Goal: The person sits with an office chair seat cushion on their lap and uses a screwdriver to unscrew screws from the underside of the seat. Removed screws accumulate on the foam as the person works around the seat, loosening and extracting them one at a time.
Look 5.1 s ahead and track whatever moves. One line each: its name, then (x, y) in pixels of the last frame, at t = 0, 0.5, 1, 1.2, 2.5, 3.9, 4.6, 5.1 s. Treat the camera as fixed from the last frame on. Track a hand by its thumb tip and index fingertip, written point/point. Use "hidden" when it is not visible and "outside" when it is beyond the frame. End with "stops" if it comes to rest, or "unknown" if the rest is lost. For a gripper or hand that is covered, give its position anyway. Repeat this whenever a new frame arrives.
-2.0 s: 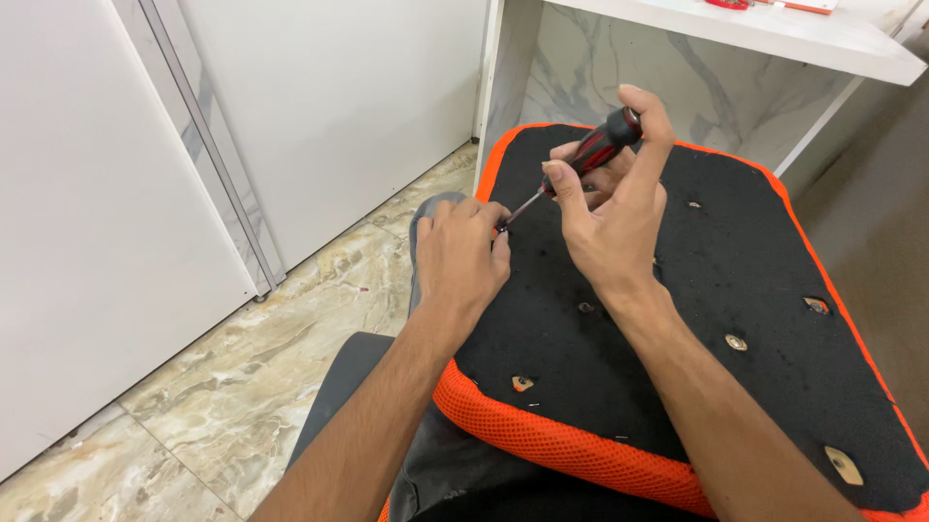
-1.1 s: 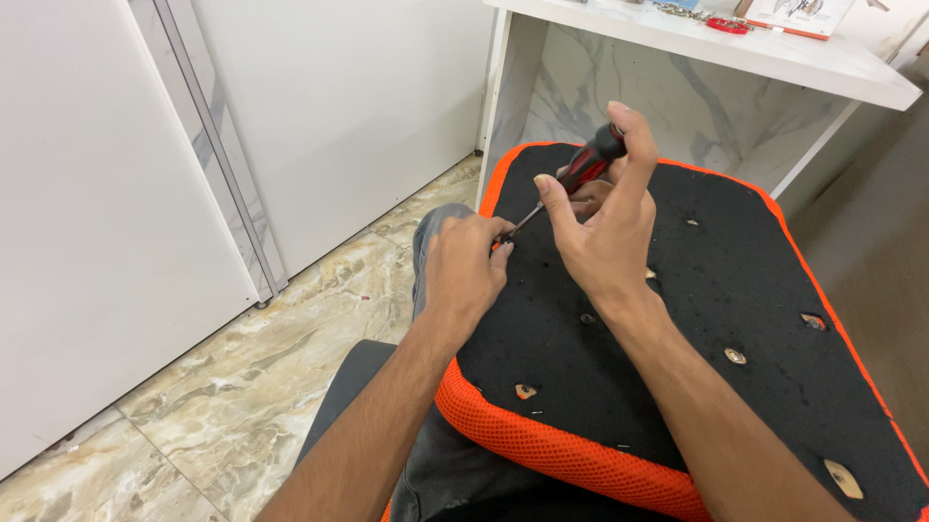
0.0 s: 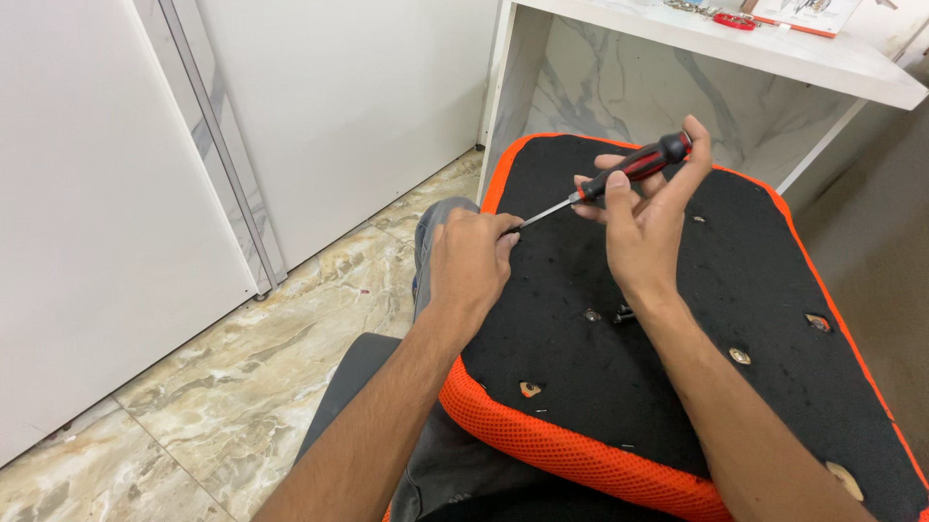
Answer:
red and black screwdriver: (610, 178) (580, 182) (614, 185) (608, 183) (583, 164) (588, 153) (588, 170) (575, 159)
left hand: (515, 234)/(518, 222) (513, 234)/(514, 227) (516, 240)/(516, 231) (517, 239)/(517, 230) (543, 261)/(481, 217) (549, 265)/(495, 220) (544, 269)/(493, 220) (537, 265)/(486, 217)
right hand: (617, 171)/(689, 119) (569, 192)/(636, 127) (607, 183)/(689, 136) (601, 182)/(685, 134) (567, 162)/(628, 100) (580, 159)/(639, 86) (581, 153)/(652, 107) (577, 174)/(643, 91)

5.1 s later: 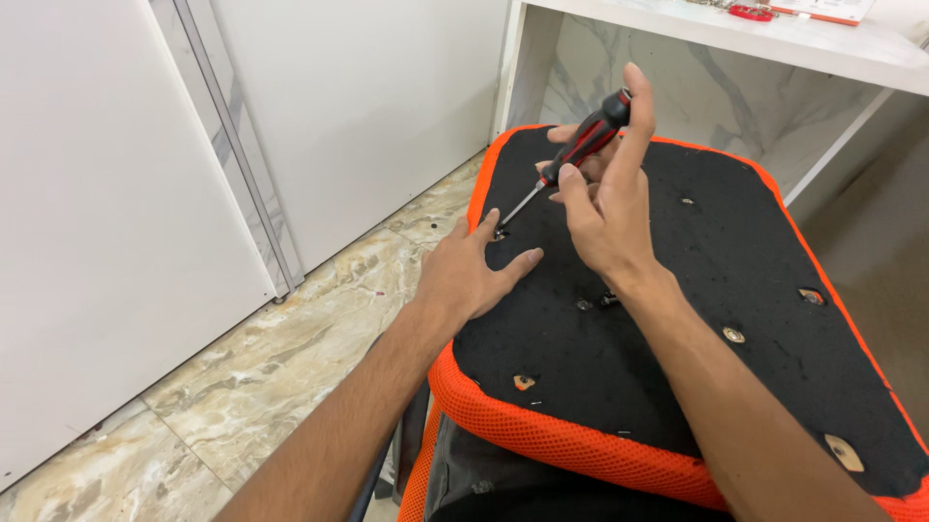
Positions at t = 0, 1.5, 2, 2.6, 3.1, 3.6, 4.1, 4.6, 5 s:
red and black screwdriver: (572, 154) (540, 139) (541, 134) (536, 134) (536, 147) (549, 157) (542, 151) stops
black and orange seat cushion: (674, 310) (668, 310) (668, 309) (666, 312) (667, 329) (672, 313) stops
black screw: (498, 231) (491, 233) (491, 232) (488, 235) (481, 251) (490, 250) (492, 248) stops
left hand: (539, 260)/(489, 214) (529, 257)/(473, 212) (606, 424)/(569, 319) (551, 449)/(604, 357) (569, 464)/(604, 420) (513, 267)/(474, 226) (499, 258)/(481, 222) (521, 261)/(482, 223) (527, 262)/(491, 226)
right hand: (574, 168)/(637, 85) (529, 141)/(568, 56) (533, 133)/(571, 44) (534, 139)/(562, 44) (520, 155)/(567, 56) (539, 156)/(584, 70) (531, 166)/(576, 74) (533, 167)/(587, 77) (530, 161)/(577, 74)

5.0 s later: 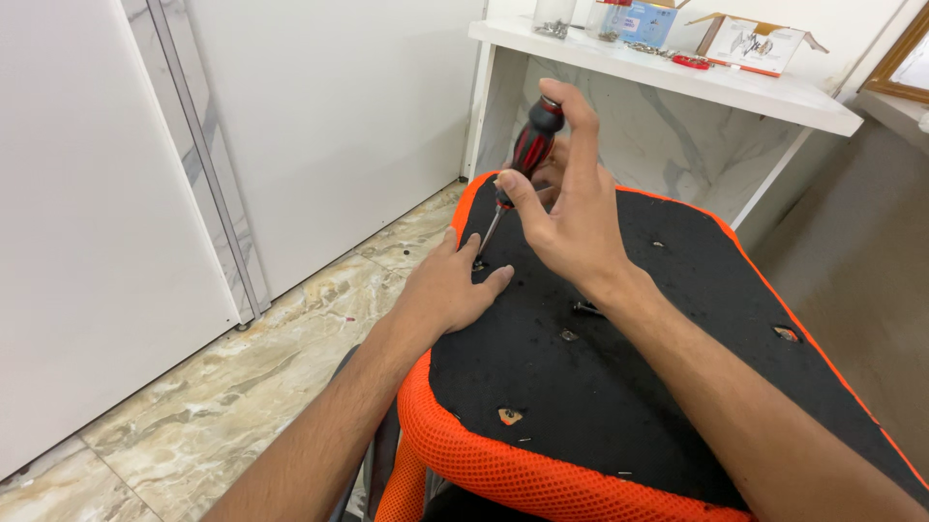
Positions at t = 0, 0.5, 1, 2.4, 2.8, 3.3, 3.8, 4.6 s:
red and black screwdriver: (521, 165) (540, 163) (543, 158) (567, 168) (563, 165) (567, 174) (571, 169) (563, 167)
left hand: (508, 275)/(471, 236) (517, 273)/(481, 225) (519, 270)/(488, 225) (482, 265)/(475, 255) (468, 251)/(478, 251) (468, 249)/(480, 249) (466, 251)/(479, 250) (475, 255)/(484, 248)
right hand: (510, 174)/(556, 88) (524, 166)/(584, 80) (534, 168)/(588, 87) (566, 173)/(621, 86) (560, 172)/(609, 87) (549, 176)/(612, 101) (572, 157)/(619, 85) (552, 170)/(603, 84)

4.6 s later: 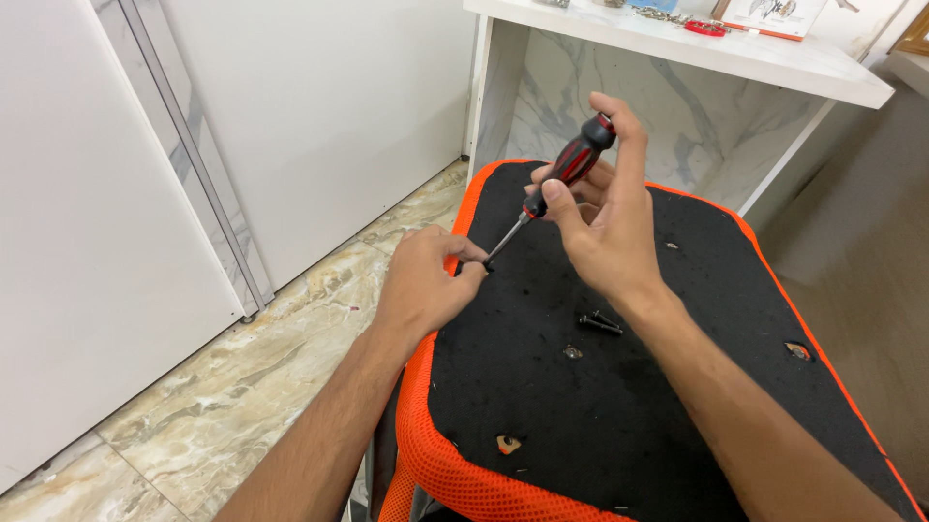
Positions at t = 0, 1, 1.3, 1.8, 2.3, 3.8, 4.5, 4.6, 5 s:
red and black screwdriver: (559, 178) (569, 177) (564, 175) (563, 179) (563, 180) (577, 184) (565, 177) (570, 182) (562, 179)
left hand: (473, 265)/(481, 257) (500, 266)/(492, 257) (501, 267)/(491, 258) (466, 211)/(485, 252) (459, 208)/(483, 254) (500, 260)/(489, 258) (497, 269)/(490, 256) stops
right hand: (549, 181)/(597, 97) (578, 160)/(610, 103) (550, 167)/(599, 94) (560, 171)/(600, 101) (547, 176)/(603, 107) (566, 167)/(610, 123) (586, 158)/(560, 148) (564, 169)/(560, 165) (577, 161)/(560, 151)

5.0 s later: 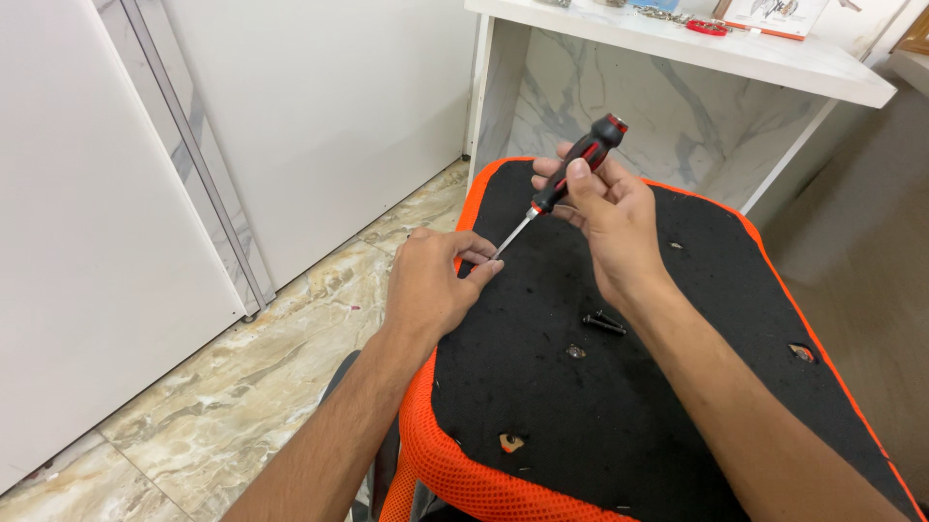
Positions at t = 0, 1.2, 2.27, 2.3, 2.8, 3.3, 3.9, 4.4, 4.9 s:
red and black screwdriver: (563, 177) (585, 184) (667, 242) (667, 243) (670, 238) (654, 240) (702, 241) (704, 225) (706, 228)
black screw: (491, 261) (498, 257) (629, 269) (629, 270) (618, 268) (607, 266) (636, 265) (617, 254) (599, 243)
left hand: (498, 265)/(491, 252) (499, 265)/(492, 254) (633, 346)/(626, 309) (634, 342)/(627, 308) (646, 294)/(622, 264) (637, 291)/(618, 268) (656, 298)/(643, 268) (633, 278)/(625, 268) (599, 252)/(585, 241)
right hand: (578, 159)/(561, 149) (576, 166)/(575, 161) (701, 224)/(662, 217) (702, 224)/(665, 218) (706, 216)/(674, 217) (686, 226)/(657, 216) (744, 220)/(711, 211) (723, 192)/(718, 206) (729, 199)/(727, 210)

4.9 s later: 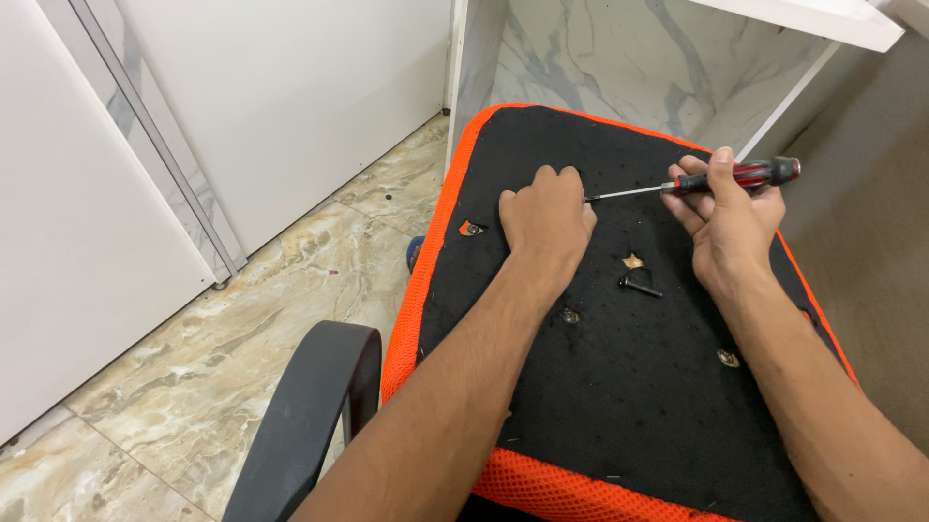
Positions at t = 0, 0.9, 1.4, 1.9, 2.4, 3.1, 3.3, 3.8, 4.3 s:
red and black screwdriver: (700, 183) (691, 191) (681, 190) (678, 188) (682, 187) (686, 168) (676, 178) (694, 166) (701, 173)
left hand: (588, 210)/(572, 199) (590, 225)/(582, 216) (594, 226)/(585, 190) (593, 226)/(583, 197) (596, 225)/(585, 201) stops
right hand: (726, 150)/(723, 163) (729, 157)/(712, 170) (704, 157)/(688, 169) (696, 157)/(680, 173) (705, 153)/(686, 168) (666, 175)/(657, 168) (633, 194)/(631, 193) (649, 173)/(647, 185) (632, 189)/(627, 189)

